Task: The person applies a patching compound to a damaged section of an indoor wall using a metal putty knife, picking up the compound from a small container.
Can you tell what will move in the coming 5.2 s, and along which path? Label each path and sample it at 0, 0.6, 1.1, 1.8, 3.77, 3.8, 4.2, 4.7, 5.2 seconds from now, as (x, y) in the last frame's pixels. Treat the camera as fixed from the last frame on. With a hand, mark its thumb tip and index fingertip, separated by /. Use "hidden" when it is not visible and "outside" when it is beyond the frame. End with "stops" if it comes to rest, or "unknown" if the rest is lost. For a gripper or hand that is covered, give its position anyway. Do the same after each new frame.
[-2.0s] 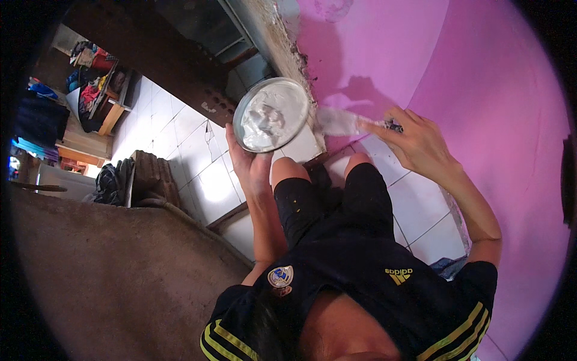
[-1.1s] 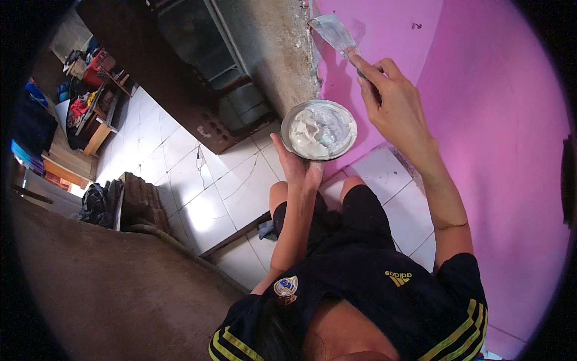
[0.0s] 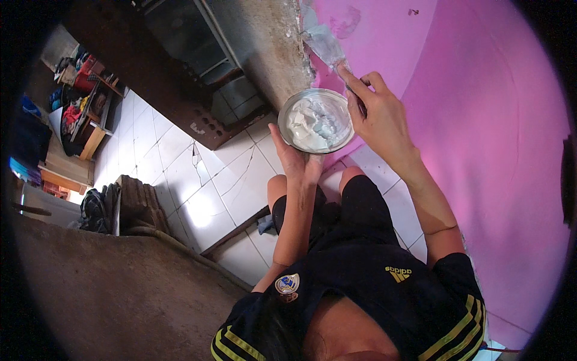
round container of white patching compound: (316, 122) (316, 123) (309, 133) (300, 138) (322, 165) (321, 165) (313, 167) (304, 166) (301, 164)
metal putty knife with dark handle: (338, 63) (359, 65) (368, 104) (368, 72) (362, 155) (362, 155) (356, 161) (351, 177) (338, 184)
left hand: (271, 123)/(299, 105) (270, 126)/(297, 107) (266, 138)/(288, 120) (257, 149)/(280, 129) (291, 158)/(312, 152) (290, 158)/(311, 152) (280, 164)/(302, 155) (273, 175)/(291, 159) (270, 178)/(284, 160)
right hand: (350, 97)/(343, 71) (378, 95)/(370, 71) (389, 116)/(374, 100) (373, 96)/(371, 78) (371, 152)/(367, 151) (370, 152)/(365, 151) (360, 159)/(356, 159) (357, 177)/(349, 174) (347, 192)/(340, 178)

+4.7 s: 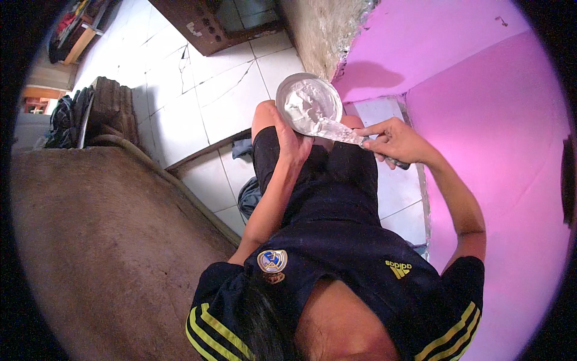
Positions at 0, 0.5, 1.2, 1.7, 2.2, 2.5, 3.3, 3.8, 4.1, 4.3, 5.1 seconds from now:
round container of white patching compound: (308, 105) (305, 102) (310, 108) (332, 119) (334, 119) (318, 111) (326, 102) (335, 109) (350, 120) (358, 129) (358, 126)
metal putty knife with dark handle: (359, 141) (341, 141) (366, 133) (376, 133) (394, 130) (377, 122) (359, 97) (350, 132) (353, 152) (363, 163) (364, 172)
left hand: (268, 104)/(295, 92) (263, 107)/(287, 89) (266, 107)/(293, 94) (297, 106)/(314, 100) (295, 94)/(326, 94) (289, 75)/(312, 87) (315, 63)/(336, 88) (316, 69)/(342, 92) (330, 81)/(357, 102) (340, 89)/(364, 110) (342, 92)/(366, 110)
right hand: (367, 146)/(358, 136) (349, 156)/(346, 135) (381, 145)/(374, 131) (385, 145)/(381, 132) (405, 144)/(394, 128) (384, 140)/(374, 124) (347, 117)/(358, 107) (336, 165)/(350, 143) (344, 182)/(355, 159) (357, 195)/(367, 175) (367, 190)/(367, 175)

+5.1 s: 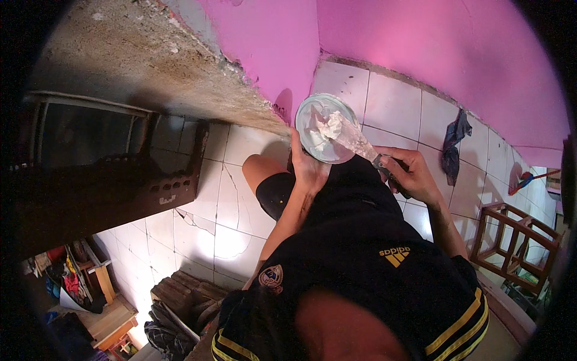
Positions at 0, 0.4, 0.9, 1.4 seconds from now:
round container of white patching compound: (326, 129) (308, 139) (284, 141) (285, 142)
metal putty knife with dark handle: (368, 152) (347, 114) (300, 113) (295, 112)
left hand: (290, 127)/(316, 112) (267, 140)/(293, 124) (244, 148)/(269, 130) (247, 147)/(270, 131)
right hand: (384, 159)/(372, 150) (367, 138)/(355, 118) (311, 129)/(303, 111) (305, 129)/(299, 112)

